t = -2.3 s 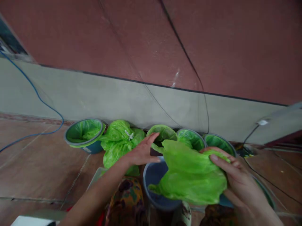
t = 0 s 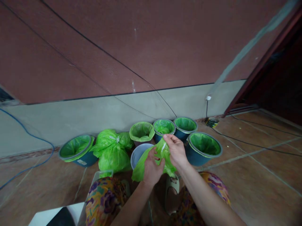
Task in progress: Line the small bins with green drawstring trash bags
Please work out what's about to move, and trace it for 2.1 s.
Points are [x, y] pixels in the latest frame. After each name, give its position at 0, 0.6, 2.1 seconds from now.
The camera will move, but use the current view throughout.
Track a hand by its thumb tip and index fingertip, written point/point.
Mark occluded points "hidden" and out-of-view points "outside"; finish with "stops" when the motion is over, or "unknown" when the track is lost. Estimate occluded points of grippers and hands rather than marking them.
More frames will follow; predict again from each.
empty green drawstring trash bag: [152, 161] [146, 159] [150, 150]
left hand: [163, 159]/[157, 147] [126, 147]/[131, 140] [113, 153]/[114, 149]
right hand: [164, 135]/[165, 137] [162, 160]/[157, 151] [186, 168]/[182, 156]

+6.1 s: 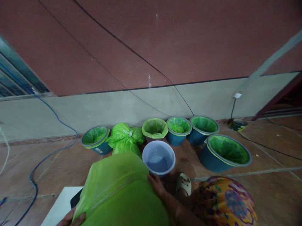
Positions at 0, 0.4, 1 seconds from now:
empty green drawstring trash bag: [120, 191] [129, 184] [160, 150]

